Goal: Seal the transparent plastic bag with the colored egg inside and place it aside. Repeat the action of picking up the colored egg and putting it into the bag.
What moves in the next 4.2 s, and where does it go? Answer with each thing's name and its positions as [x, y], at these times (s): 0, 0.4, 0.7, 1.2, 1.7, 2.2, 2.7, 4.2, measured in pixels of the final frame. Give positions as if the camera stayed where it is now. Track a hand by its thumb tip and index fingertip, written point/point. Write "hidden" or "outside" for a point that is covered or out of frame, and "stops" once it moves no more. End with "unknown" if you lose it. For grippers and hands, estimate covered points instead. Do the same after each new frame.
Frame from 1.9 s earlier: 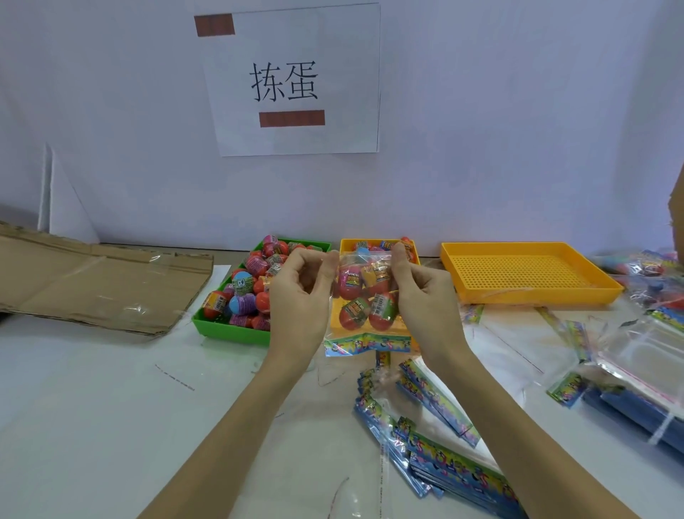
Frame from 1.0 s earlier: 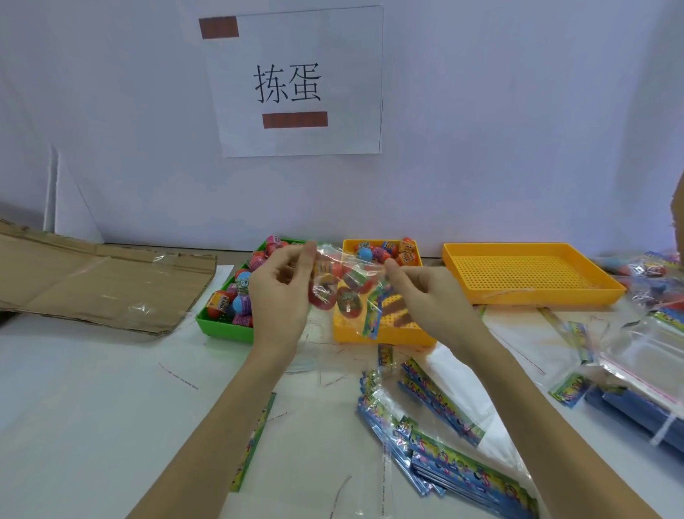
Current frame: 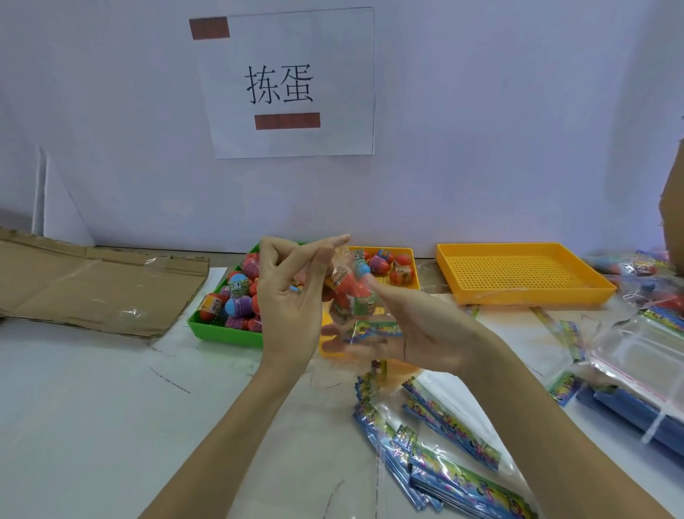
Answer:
clear plastic bag of colored eggs: [356, 294] [369, 274] [367, 289] [350, 289] [347, 292] [633, 254] [644, 266] [644, 266]
left hand: [324, 245]/[336, 233] [329, 253]/[321, 256] [335, 267]/[340, 268] [306, 247]/[319, 261] [303, 252]/[312, 263] [392, 351]/[388, 339] [422, 356]/[425, 336] [384, 290]/[386, 297]
right hand: [359, 279]/[335, 292] [380, 274]/[389, 248] [382, 265]/[375, 266] [374, 267]/[358, 275] [355, 288]/[348, 298] [437, 237]/[416, 232] [434, 244]/[419, 242] [430, 248]/[411, 250]

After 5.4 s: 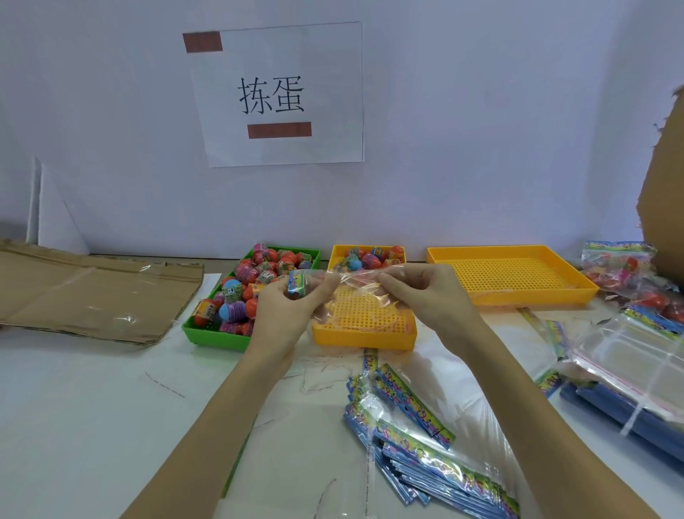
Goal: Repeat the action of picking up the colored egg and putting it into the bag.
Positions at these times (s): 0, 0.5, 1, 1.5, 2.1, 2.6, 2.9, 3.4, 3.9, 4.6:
clear plastic bag with printed header: [342, 291] [337, 285] [355, 288] [349, 293] [348, 271] [351, 272] [352, 274] [360, 288] [344, 288] [323, 287]
left hand: [337, 277]/[331, 283] [334, 272]/[325, 280] [346, 293]/[361, 283] [315, 307]/[366, 286] [344, 285]/[340, 283] [329, 273]/[334, 275] [341, 279]/[336, 293] [343, 290]/[339, 283] [369, 327]/[360, 270] [325, 284]/[313, 279]
right hand: [381, 276]/[375, 277] [394, 247]/[362, 278] [428, 238]/[368, 292] [381, 288]/[373, 289] [383, 259]/[367, 267] [374, 271]/[360, 277] [377, 263]/[356, 273] [370, 280]/[350, 273] [353, 290]/[338, 292] [394, 250]/[378, 254]

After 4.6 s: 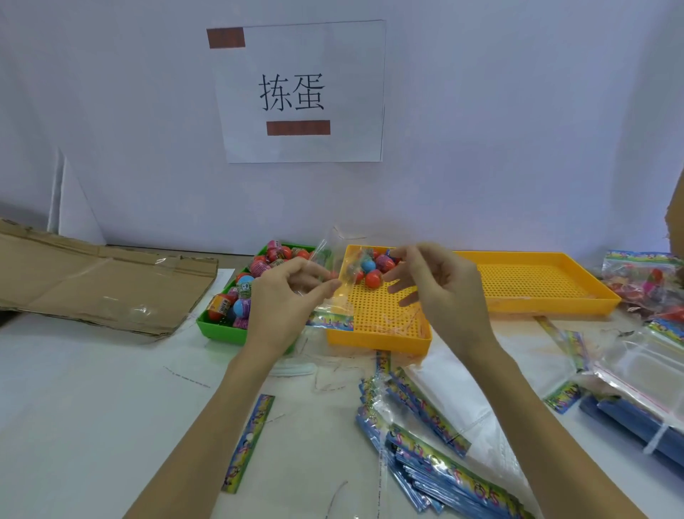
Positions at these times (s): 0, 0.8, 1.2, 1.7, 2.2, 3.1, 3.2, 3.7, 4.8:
clear plastic bag with printed header: [340, 287] [354, 298] [357, 305] [359, 327] [361, 342] [346, 302] [339, 295] [351, 297] [361, 321]
red egg with pink wrapper: [373, 279] [408, 262] [428, 252] [376, 278] [349, 304] [326, 300] [324, 299] [333, 302] [337, 311]
red egg with orange wrapper: hidden hidden [406, 269] [406, 269] [406, 269] [406, 269] [406, 269] hidden [383, 250]
left hand: [341, 283]/[329, 278] [365, 295]/[351, 278] [367, 305]/[355, 279] [379, 309]/[367, 280] [377, 305]/[374, 294] [353, 290]/[343, 273] [345, 279]/[337, 267] [358, 292]/[349, 265] [376, 312]/[368, 270]
right hand: [414, 253]/[397, 256] [377, 264]/[377, 257] [425, 251]/[426, 238] [386, 280]/[378, 252] [367, 287]/[355, 290] [409, 269]/[397, 259] [418, 270]/[407, 255] [407, 268]/[403, 260] [383, 263]/[384, 237]

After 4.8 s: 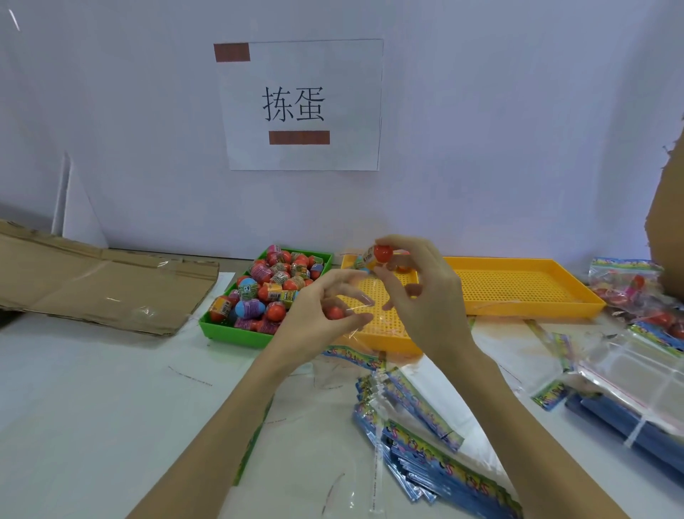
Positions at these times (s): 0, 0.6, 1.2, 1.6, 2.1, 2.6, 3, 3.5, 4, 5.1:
clear plastic bag with printed header: [358, 322] [345, 329] [342, 338] [344, 335] [346, 336] [369, 300] [355, 287] [358, 284] [356, 281] [354, 298]
red egg with pink wrapper: [336, 312] hidden hidden hidden hidden [359, 296] [346, 280] [356, 272] [366, 272] [352, 293]
red egg with orange wrapper: [379, 254] [361, 295] [349, 323] [351, 337] [352, 342] [381, 311] [363, 302] [364, 297] [359, 291] [362, 310]
left hand: [373, 314]/[365, 273] [350, 280]/[362, 282] [347, 278]/[363, 283] [350, 279]/[360, 279] [349, 276]/[366, 279] [367, 311]/[363, 278] [354, 296]/[350, 268] [348, 287]/[348, 278] [345, 282]/[354, 274] [353, 279]/[348, 263]
right hand: [380, 266]/[380, 242] [368, 289]/[359, 277] [341, 336]/[339, 319] [355, 317]/[352, 323] [349, 330]/[351, 329] [387, 291]/[387, 290] [371, 307]/[377, 290] [378, 293]/[379, 287] [369, 298]/[372, 289] [380, 280]/[365, 278]

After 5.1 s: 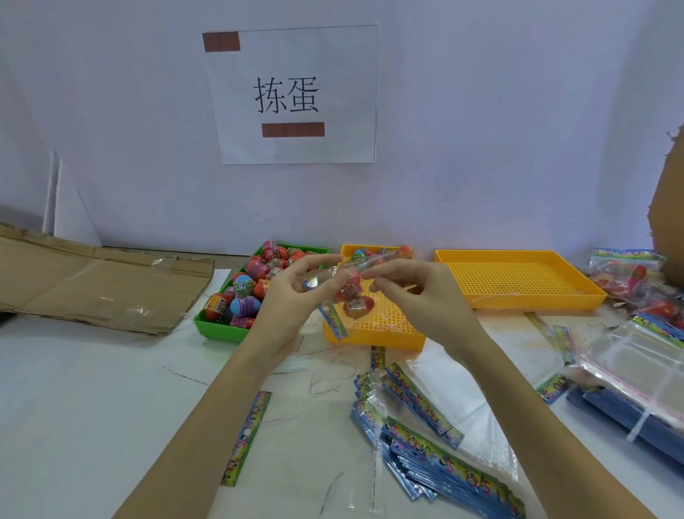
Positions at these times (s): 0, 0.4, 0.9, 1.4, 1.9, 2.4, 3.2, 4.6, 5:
clear plastic bag with printed header: [351, 293] [352, 319] [325, 288] [333, 295] [343, 322] [344, 325] [326, 306] [346, 309] [345, 308]
red egg with pink wrapper: [348, 289] [340, 312] [309, 293] [319, 298] [331, 314] [331, 315] [318, 321] hidden hidden
red egg with orange wrapper: [359, 306] [361, 329] [334, 306] [341, 315] [349, 336] [349, 336] [339, 317] [352, 326] [353, 325]
red egg with gray-green wrapper: hidden hidden hidden hidden [393, 243] [355, 296] [313, 286] [335, 294] [333, 292]
red egg with purple wrapper: hidden hidden hidden hidden hidden hidden [374, 263] [371, 271] [361, 282]
left hand: [349, 274]/[344, 258] [374, 324]/[370, 286] [345, 286]/[332, 272] [355, 297]/[342, 279] [367, 323]/[359, 286] [373, 320]/[368, 284] [341, 278]/[331, 281] [369, 302]/[357, 270] [368, 295]/[359, 272]
right hand: [377, 275]/[362, 273] [369, 289]/[347, 288] [371, 271]/[359, 259] [362, 261]/[359, 253] [414, 239]/[403, 230] [370, 269]/[358, 279] [384, 270]/[371, 258] [373, 277]/[367, 259] [366, 284]/[361, 267]

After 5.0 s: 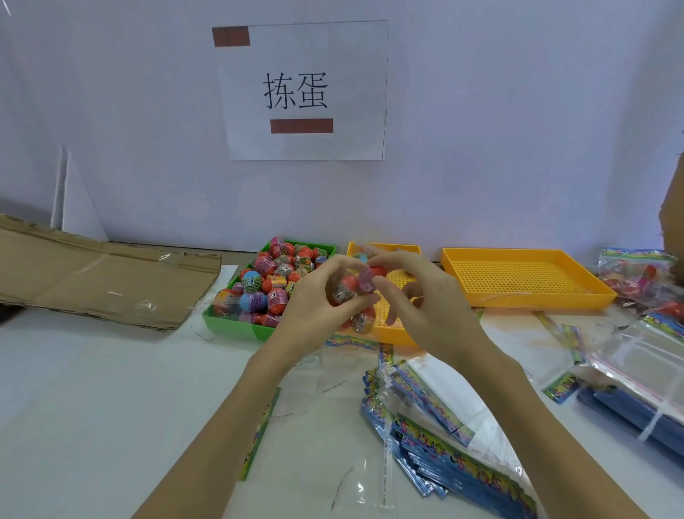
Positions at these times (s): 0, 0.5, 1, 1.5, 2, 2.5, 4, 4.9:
clear plastic bag with printed header: [355, 304] [360, 305] [363, 307] [362, 290] [375, 314] [382, 318] [379, 339] [368, 326]
red egg with pink wrapper: hidden hidden hidden [348, 313] [364, 336] [372, 340] [369, 358] [351, 344]
red egg with orange wrapper: [362, 321] [366, 329] [366, 331] [374, 312] [391, 330] [398, 335] [393, 355] [379, 348]
red egg with gray-green wrapper: [343, 288] [346, 294] [350, 299] [346, 284] [359, 311] [369, 313] [371, 332] [358, 321]
red egg with purple wrapper: [371, 278] [377, 296] [375, 299] [373, 283] [383, 303] [394, 309] [393, 327] [383, 317]
left hand: [378, 292]/[369, 269] [387, 302]/[375, 267] [387, 305]/[374, 269] [373, 275]/[359, 260] [337, 262]/[359, 269] [354, 273]/[365, 277] [370, 288]/[380, 286] [341, 274]/[353, 279]
right hand: [377, 280]/[371, 264] [386, 273]/[383, 272] [379, 287]/[380, 286] [390, 261]/[392, 257] [389, 274]/[386, 278] [411, 273]/[401, 280] [382, 285]/[380, 285] [455, 239]/[418, 251]

